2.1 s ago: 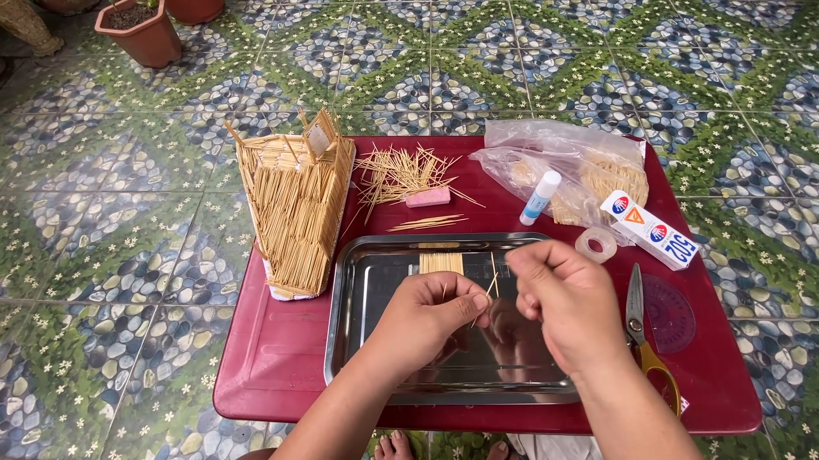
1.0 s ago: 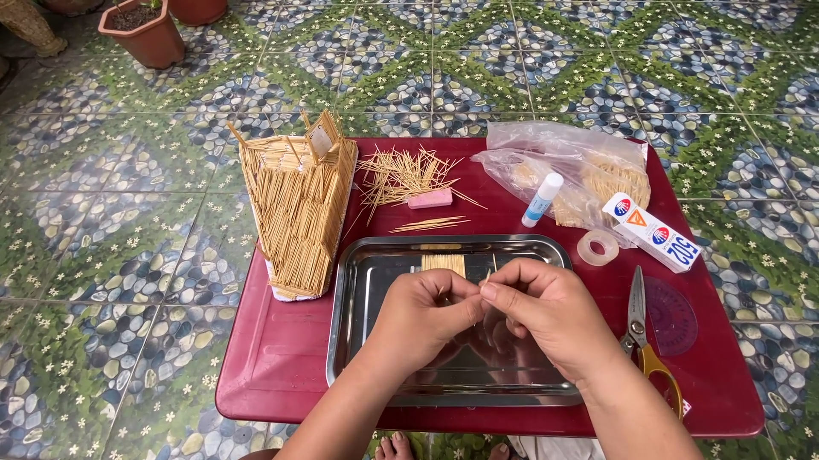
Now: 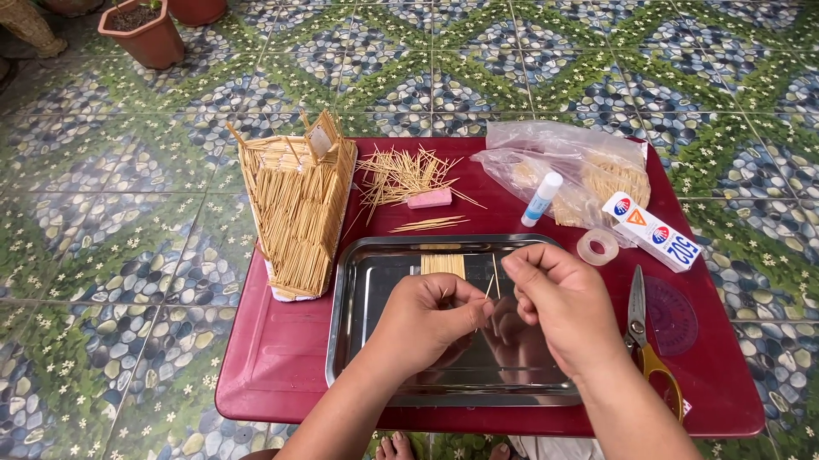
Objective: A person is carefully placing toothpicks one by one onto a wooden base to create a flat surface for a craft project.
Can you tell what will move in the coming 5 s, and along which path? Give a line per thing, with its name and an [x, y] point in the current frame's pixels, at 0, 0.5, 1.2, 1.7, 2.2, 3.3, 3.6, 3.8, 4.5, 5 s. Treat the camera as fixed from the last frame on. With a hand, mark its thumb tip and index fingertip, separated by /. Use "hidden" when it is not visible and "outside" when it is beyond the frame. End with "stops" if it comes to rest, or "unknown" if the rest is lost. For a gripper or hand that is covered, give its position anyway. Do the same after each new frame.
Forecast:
single wooden toothpick: [485, 298] [469, 289] [472, 274] [496, 262] [476, 266] hidden hidden hidden hidden hidden
left hand: [491, 305]/[485, 318] [472, 279]/[468, 287] [478, 268]/[466, 276] [457, 262]/[458, 281] [447, 281]/[452, 279] [452, 303]/[467, 272] stops
right hand: [506, 266]/[501, 272] [480, 304]/[482, 279] [473, 289]/[481, 290] [511, 268]/[509, 277] [488, 269]/[496, 288] [476, 293]/[487, 308] [474, 294]/[485, 308] [473, 295]/[483, 306] stops

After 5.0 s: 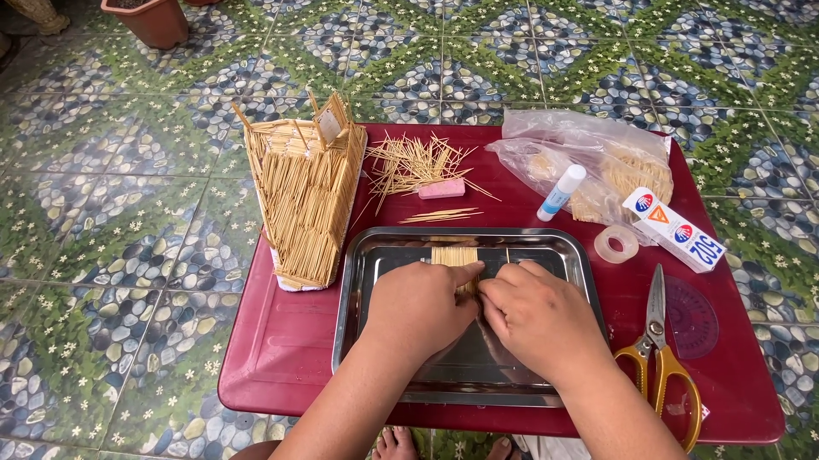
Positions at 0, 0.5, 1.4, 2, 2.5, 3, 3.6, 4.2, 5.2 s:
left hand: [463, 298]/[477, 270] [464, 297]/[477, 267] [466, 295]/[475, 257] [461, 293]/[475, 252] [460, 296]/[473, 255] [468, 292]/[473, 254] [470, 289]/[475, 248] [468, 284]/[474, 248] [471, 294]/[467, 256]
right hand: [488, 297]/[493, 303] [495, 311]/[501, 314] [500, 313]/[491, 304] [502, 314]/[500, 314] [502, 316]/[502, 315] [504, 311]/[494, 298] [503, 312]/[492, 293] [500, 306]/[488, 283] [500, 295]/[488, 268]

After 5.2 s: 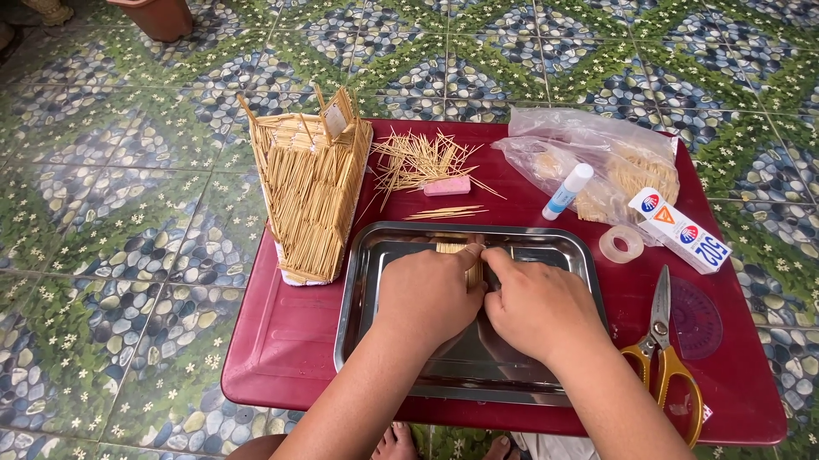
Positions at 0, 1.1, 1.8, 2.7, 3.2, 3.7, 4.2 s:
right hand: [506, 291]/[493, 265] [506, 300]/[494, 279] [509, 308]/[494, 281] [507, 296]/[493, 260] [505, 297]/[493, 265] [508, 304]/[494, 276] [504, 307]/[493, 281]

